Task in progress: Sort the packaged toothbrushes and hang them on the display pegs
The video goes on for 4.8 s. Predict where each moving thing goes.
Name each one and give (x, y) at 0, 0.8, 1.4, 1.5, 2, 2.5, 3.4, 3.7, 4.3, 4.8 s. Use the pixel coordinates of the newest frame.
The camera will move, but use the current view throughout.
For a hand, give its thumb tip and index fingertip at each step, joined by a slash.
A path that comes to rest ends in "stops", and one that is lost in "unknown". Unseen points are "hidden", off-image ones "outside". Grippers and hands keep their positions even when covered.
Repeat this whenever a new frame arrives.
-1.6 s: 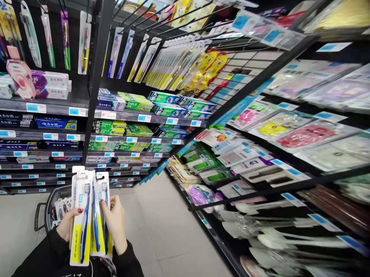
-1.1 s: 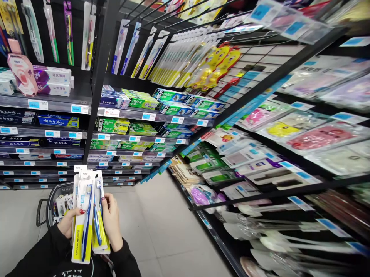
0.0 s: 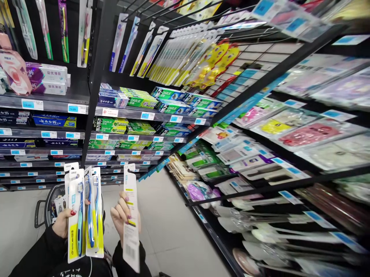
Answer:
bunch of blue toothbrush packs: (84, 212) (84, 216) (85, 220) (86, 219) (89, 213) (84, 214) (90, 216) stops
teal toothbrush pack: (76, 215) (78, 219) (78, 220) (81, 218) (102, 219) (126, 212) hidden hidden hidden hidden
left hand: (76, 214)/(87, 202) (78, 218)/(91, 204) (78, 216)/(91, 209) (77, 215)/(89, 211) (84, 221)/(97, 204) (77, 215)/(92, 198) (84, 211)/(93, 201) (81, 210)/(91, 204) (83, 210)/(92, 204) (85, 213)/(94, 206)
right hand: (129, 196)/(124, 201) (101, 204)/(96, 202) (85, 206)/(92, 207) (89, 206)/(94, 209) (114, 202)/(111, 199) (128, 190)/(126, 189) (96, 205)/(101, 195) (98, 198)/(104, 191) (102, 202)/(102, 194) (107, 204)/(110, 194)

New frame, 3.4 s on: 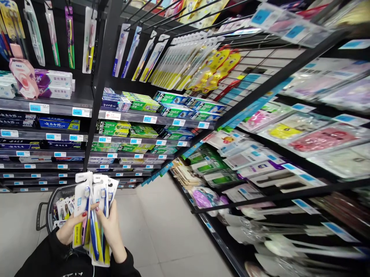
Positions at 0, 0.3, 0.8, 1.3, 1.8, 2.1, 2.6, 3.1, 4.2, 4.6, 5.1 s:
bunch of blue toothbrush packs: (92, 218) (89, 218) (91, 218) (92, 219) (95, 219) (89, 205) (89, 207) (90, 213) (90, 211) (90, 212) (84, 207)
pink toothbrush pack: (82, 210) (77, 213) (80, 211) (82, 214) (90, 208) (103, 201) (108, 206) (98, 216) (94, 213) hidden hidden
right hand: (99, 206)/(103, 197) (101, 200)/(106, 193) (105, 203)/(105, 196) (110, 206)/(113, 196) (93, 204)/(95, 206) (110, 192)/(107, 189) (110, 191)/(109, 189) unknown

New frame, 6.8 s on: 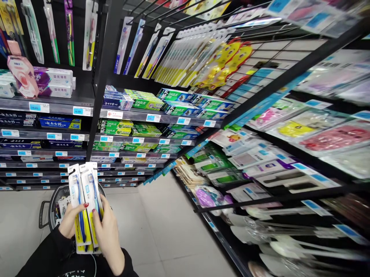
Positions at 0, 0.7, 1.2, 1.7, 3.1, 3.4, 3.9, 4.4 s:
bunch of blue toothbrush packs: (86, 208) (89, 214) (89, 210) (89, 212) (80, 206) (85, 206) (86, 211) (78, 201)
left hand: (87, 203)/(84, 190) (88, 207)/(89, 199) (91, 206)/(88, 192) (92, 207)/(92, 194) (86, 204)/(85, 192) (87, 205)/(85, 195) (91, 206)/(93, 199) (88, 201)/(87, 194)
right hand: (97, 209)/(100, 193) (102, 202)/(98, 201) (107, 201)/(100, 198) (108, 201)/(104, 196) (119, 196)/(109, 195) (102, 206)/(95, 205) (103, 205)/(98, 197) (105, 207)/(108, 195)

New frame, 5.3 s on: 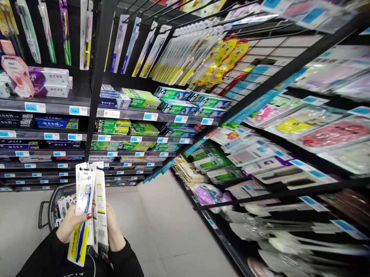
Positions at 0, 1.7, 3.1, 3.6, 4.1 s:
bunch of blue toothbrush packs: (88, 209) (78, 201) (82, 239) (82, 215) (74, 216)
white and yellow toothbrush pack: hidden (106, 213) (129, 207) stops
left hand: (91, 215)/(95, 204) (86, 209)/(88, 195) (87, 222)/(88, 213) unknown
right hand: (95, 203)/(92, 202) (107, 189)/(97, 188) unknown

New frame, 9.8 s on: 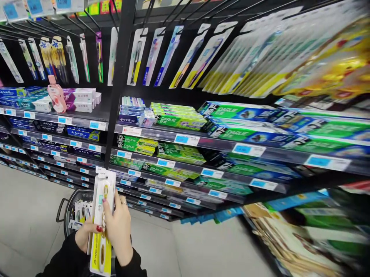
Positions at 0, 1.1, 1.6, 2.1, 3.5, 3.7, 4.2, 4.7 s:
bunch of gold toothbrush packs: (102, 222) (80, 217) (89, 214) (97, 211) (93, 224) stops
gold toothbrush pack: hidden (94, 216) (142, 230) (158, 239) (147, 222) (148, 224) (123, 231) (101, 230)
left hand: (103, 230)/(109, 206) (81, 224)/(83, 211) (152, 217)/(135, 190) (100, 225)/(104, 224) (97, 234)/(105, 225) (96, 235)/(105, 227) (92, 241)/(103, 220) (100, 238)/(105, 210)
right hand: (107, 199)/(112, 186) (94, 193)/(93, 184) (145, 210)/(138, 193) (158, 211)/(154, 196) (142, 197)/(136, 190) (144, 198)/(138, 192) (123, 206)/(127, 211) (106, 220)/(110, 213)

